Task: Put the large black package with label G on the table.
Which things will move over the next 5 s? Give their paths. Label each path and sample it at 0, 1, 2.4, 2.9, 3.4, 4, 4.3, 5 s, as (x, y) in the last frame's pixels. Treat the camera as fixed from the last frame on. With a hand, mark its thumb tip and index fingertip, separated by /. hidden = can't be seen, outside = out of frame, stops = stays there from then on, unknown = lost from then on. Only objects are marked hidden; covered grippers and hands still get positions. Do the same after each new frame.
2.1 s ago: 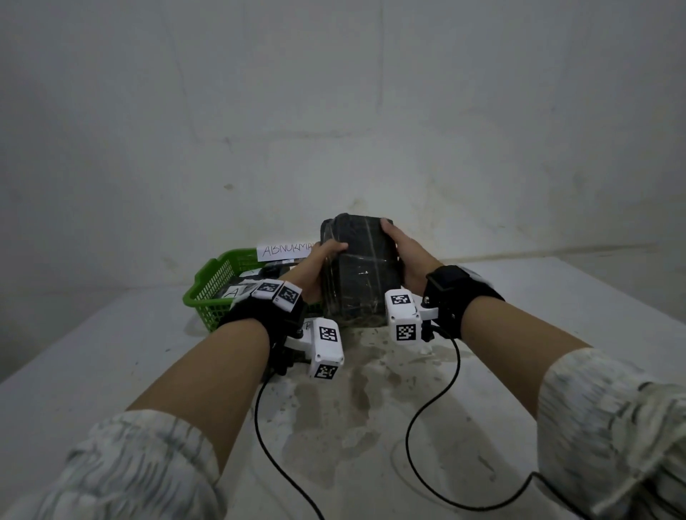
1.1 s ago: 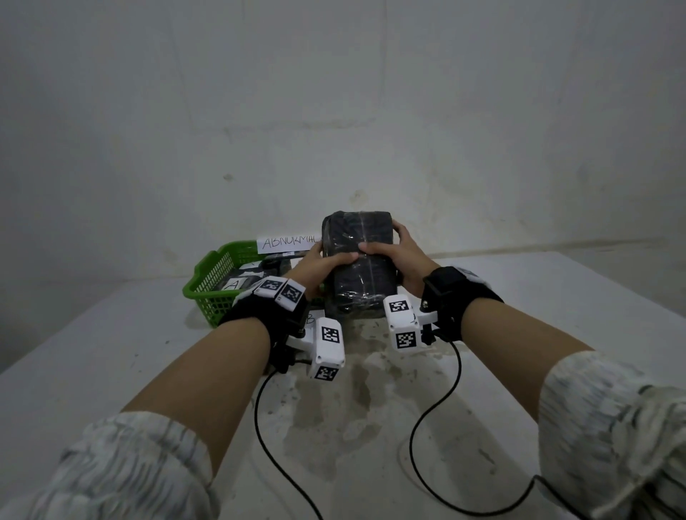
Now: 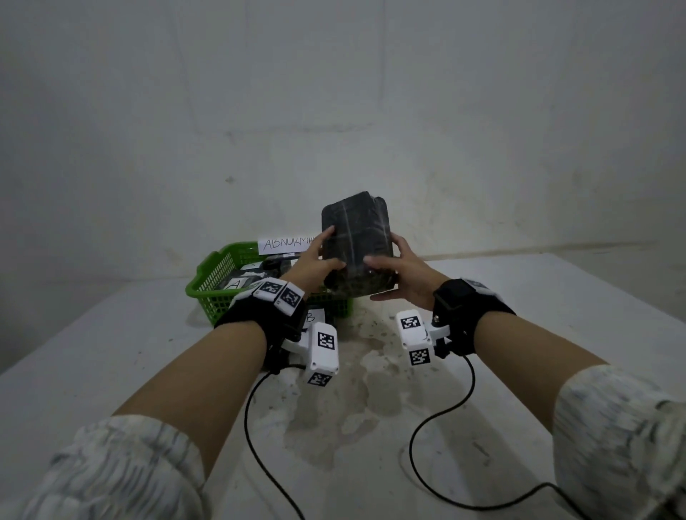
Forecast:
large black plastic-wrapped package: (358, 243) (352, 260) (368, 282) (366, 269) (381, 259) (378, 250) (377, 245) (377, 239)
left hand: (344, 265)/(336, 229) (350, 234)/(325, 235) (361, 249)/(344, 221) (357, 246)/(351, 224) (372, 243)/(367, 231) (356, 229)/(357, 217) (342, 236)/(348, 239) (367, 233)/(374, 254)
right hand: (364, 261)/(378, 236) (357, 261)/(360, 243) (365, 234)/(395, 228) (363, 246)/(383, 233) (377, 239)/(394, 231) (388, 227)/(409, 228) (394, 231)/(419, 240) (377, 256)/(383, 225)

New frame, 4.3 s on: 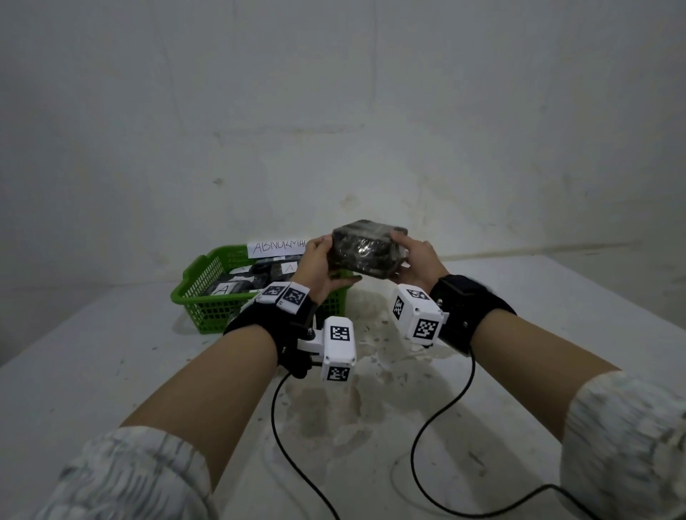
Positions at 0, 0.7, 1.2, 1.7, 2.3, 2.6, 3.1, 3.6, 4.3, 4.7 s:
large black plastic-wrapped package: (369, 249) (369, 243) (368, 254) (372, 265) (377, 265) (378, 271) (389, 267) (389, 268) (396, 263) (395, 254)
left hand: (333, 240)/(340, 243) (359, 237)/(366, 258) (371, 235)/(352, 244) (367, 243)/(343, 249) (373, 244)/(339, 242) (381, 249)/(337, 244) (365, 236)/(346, 246) (380, 250)/(365, 240) (381, 239)/(378, 243) (373, 244)/(343, 233)
right hand: (386, 235)/(412, 243) (369, 261)/(375, 229) (374, 260)/(373, 238) (374, 250)/(376, 243) (377, 230)/(365, 241) (386, 235)/(375, 244) (398, 232)/(385, 227) (399, 260)/(392, 247) (396, 243)/(412, 250) (437, 231)/(414, 241)

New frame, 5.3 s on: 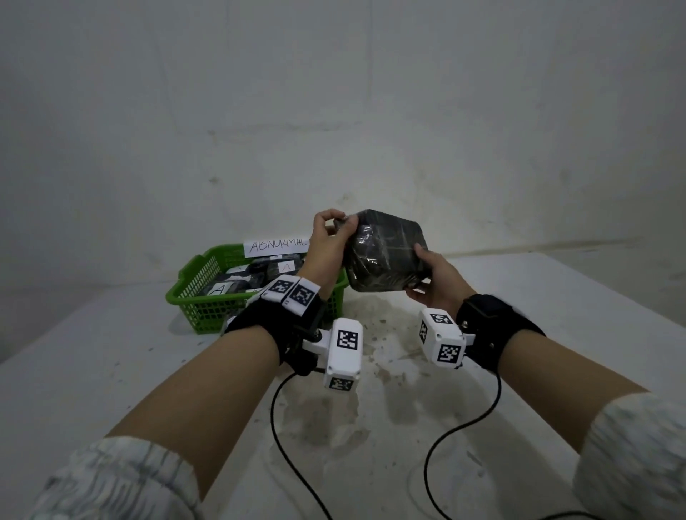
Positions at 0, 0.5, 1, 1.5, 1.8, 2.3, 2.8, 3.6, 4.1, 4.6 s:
large black plastic-wrapped package: (385, 251) (390, 251) (395, 253) (375, 272) (364, 287) (346, 353) (300, 336) (317, 388) (310, 377) (310, 370)
left hand: (355, 220)/(346, 218) (381, 244)/(365, 206) (361, 273)/(370, 226) (323, 278)/(321, 253) (301, 283)/(308, 273) (334, 318)/(323, 314) (265, 334)/(256, 328) (265, 393)/(261, 397) (261, 381)/(261, 391) (262, 363)/(260, 382)
right hand: (411, 246)/(407, 255) (413, 254)/(400, 262) (441, 247)/(419, 253) (417, 278)/(410, 275) (406, 283)/(400, 290) (368, 295)/(358, 309) (346, 344)/(347, 349) (366, 358)/(375, 356) (353, 352)/(362, 356) (354, 343)/(362, 357)

